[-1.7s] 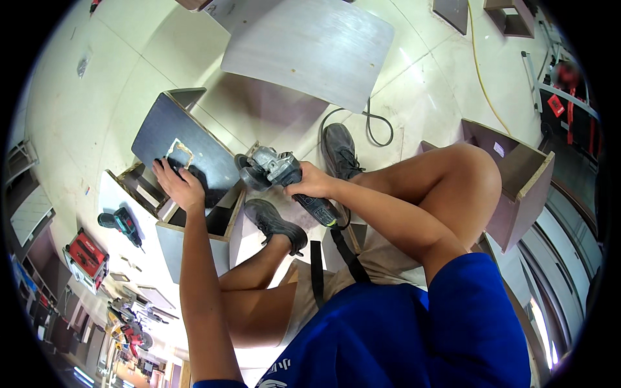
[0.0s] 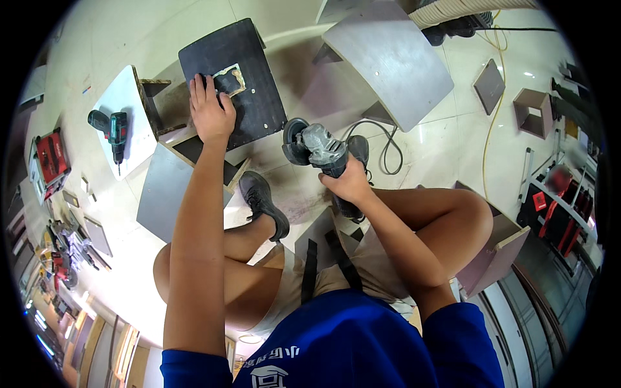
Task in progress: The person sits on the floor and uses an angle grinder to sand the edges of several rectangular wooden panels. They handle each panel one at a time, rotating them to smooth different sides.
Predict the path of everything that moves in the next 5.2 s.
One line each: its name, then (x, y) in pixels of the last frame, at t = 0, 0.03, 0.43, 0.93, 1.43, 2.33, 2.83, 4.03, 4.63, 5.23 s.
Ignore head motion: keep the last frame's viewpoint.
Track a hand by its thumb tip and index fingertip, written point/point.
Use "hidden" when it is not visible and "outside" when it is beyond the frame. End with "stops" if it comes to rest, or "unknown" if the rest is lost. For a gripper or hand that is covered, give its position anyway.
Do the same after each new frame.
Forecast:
angle grinder: (332, 163) (332, 162) (331, 169) (328, 170) (327, 160) (321, 113) (312, 73) (413, 99) (402, 70) (380, 89)
black-topped wooden stool: (234, 82) (234, 82) (234, 82) (234, 82) (234, 82) (234, 82) (234, 82) (254, 87) (257, 98) (242, 120)
left hand: (222, 93)/(209, 76) (223, 93)/(210, 76) (223, 95)/(212, 76) (222, 95)/(211, 76) (222, 95)/(211, 77) (223, 97)/(212, 78) (224, 98)/(213, 78) (248, 99)/(231, 85) (216, 52)/(200, 67) (238, 164)/(246, 108)
right hand: (323, 174)/(330, 155) (322, 174)/(330, 155) (322, 181)/(331, 161) (318, 182)/(327, 163) (318, 173)/(325, 156) (311, 124)/(316, 118) (301, 82)/(307, 82) (402, 100)/(401, 102) (388, 62)/(385, 66) (366, 83)/(367, 85)

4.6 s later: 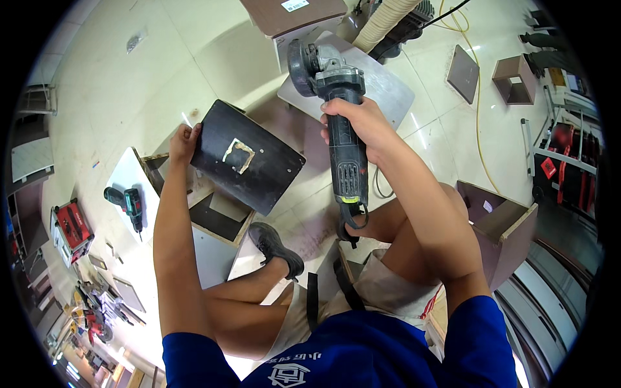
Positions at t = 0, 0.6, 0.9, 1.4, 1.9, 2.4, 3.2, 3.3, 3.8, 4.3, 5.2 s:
angle grinder: (342, 109) (333, 130) (316, 145) (296, 165) (286, 153) (275, 151) (281, 181) (283, 190) (293, 206) (283, 155) (292, 215)
black-topped wooden stool: (244, 157) (234, 181) (212, 151) (196, 150) stops
left hand: (200, 124)/(190, 139) (240, 219)/(234, 170) (226, 192)/(214, 146) (203, 189)/(198, 148) (199, 190)/(196, 151) (199, 188)/(196, 151) (199, 184)/(199, 147) stops
right hand: (325, 108)/(328, 110) (317, 130)/(322, 129) (304, 144)/(305, 145) (288, 169)/(288, 168) (277, 155)/(279, 158) (265, 154)/(267, 154) (272, 188)/(274, 186) (274, 197)/(276, 195) (284, 210)/(285, 206) (275, 157)/(276, 156) (288, 224)/(287, 221)

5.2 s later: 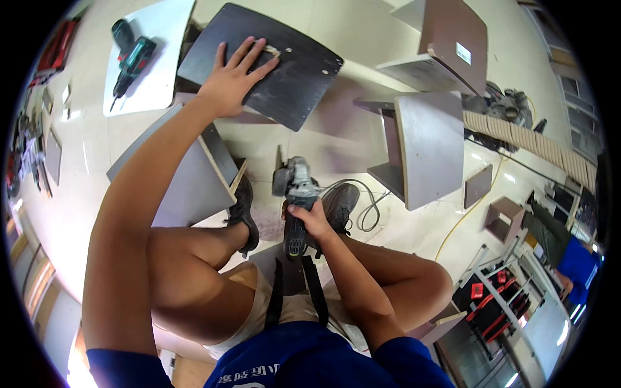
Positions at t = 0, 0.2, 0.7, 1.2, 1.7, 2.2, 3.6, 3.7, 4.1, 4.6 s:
angle grinder: (300, 200) (315, 199) (333, 178) (338, 166) (361, 114) (382, 137) (338, 181) (333, 187) (329, 184) (335, 167)
black-topped wooden stool: (264, 65) (264, 65) (264, 65) (264, 65) (264, 65) (264, 65) (286, 57) stops
right hand: (290, 206)/(290, 202) (301, 205)/(304, 197) (317, 183)/(327, 174) (323, 167)/(331, 162) (347, 115)/(354, 114) (371, 131)/(376, 132) (324, 184)/(336, 172) (319, 191)/(334, 178) (314, 189)/(329, 175) (322, 170)/(332, 160)

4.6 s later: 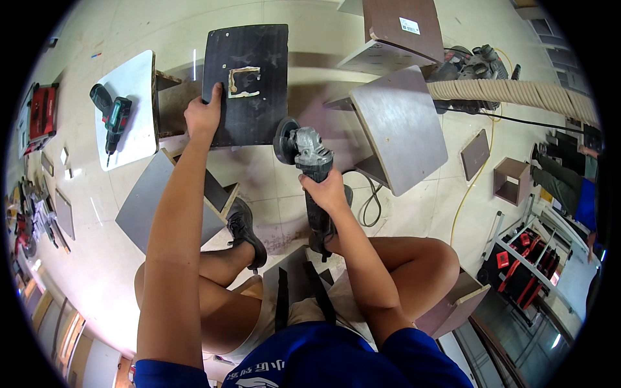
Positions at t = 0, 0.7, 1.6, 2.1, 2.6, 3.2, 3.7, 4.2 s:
angle grinder: (314, 172) (320, 126) (329, 61) (328, 68) (328, 66) (328, 90) (323, 85) (324, 86)
right hand: (302, 177)/(311, 166) (307, 132)/(312, 133) (315, 56)/(319, 63) (319, 62)/(317, 69) (320, 60)/(318, 70) (322, 87)/(318, 97) (315, 81)/(312, 89) (316, 83)/(312, 91)

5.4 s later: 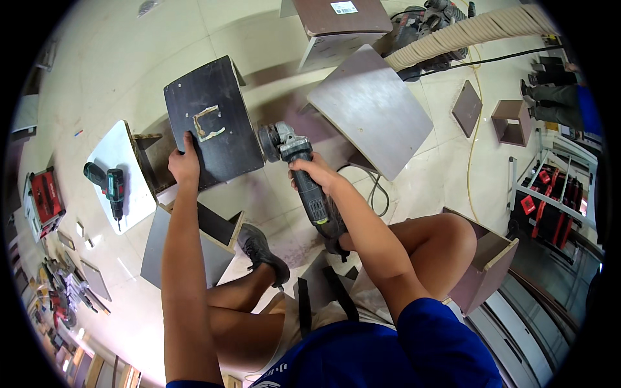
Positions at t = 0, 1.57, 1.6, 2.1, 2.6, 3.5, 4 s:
angle grinder: (300, 165) (294, 164) (295, 164) (298, 168) (300, 161) (298, 154) (318, 209)
right hand: (291, 167)/(291, 166) (285, 167)/(285, 166) (286, 170)/(287, 169) (288, 172)/(289, 171) (291, 169)/(292, 169) (290, 159)/(290, 160) (311, 214)/(308, 207)

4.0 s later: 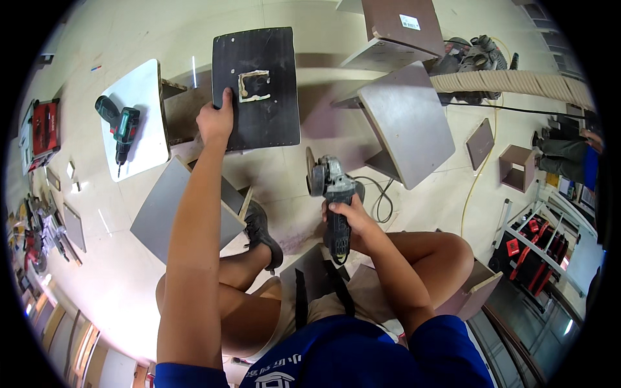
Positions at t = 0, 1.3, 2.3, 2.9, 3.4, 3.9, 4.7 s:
angle grinder: (337, 201) (402, 191) (370, 153) (269, 226) (286, 251) (286, 259) (293, 255)
black-topped wooden stool: (256, 87) (249, 87) (250, 115) stops
gray-topped wooden stool: (187, 210) (187, 210) (180, 210) (183, 222) (183, 238) stops
left hand: (228, 90)/(217, 109) (212, 108)/(191, 104) (208, 239)/(203, 238) (188, 247)/(196, 246) (189, 242)/(169, 228) (181, 232)/(161, 218) unknown
right hand: (329, 204)/(326, 197) (388, 195)/(386, 189) (366, 150)/(352, 131) (257, 237)/(259, 223) (281, 260)/(279, 253) (281, 267)/(277, 259) (287, 261)/(285, 255)

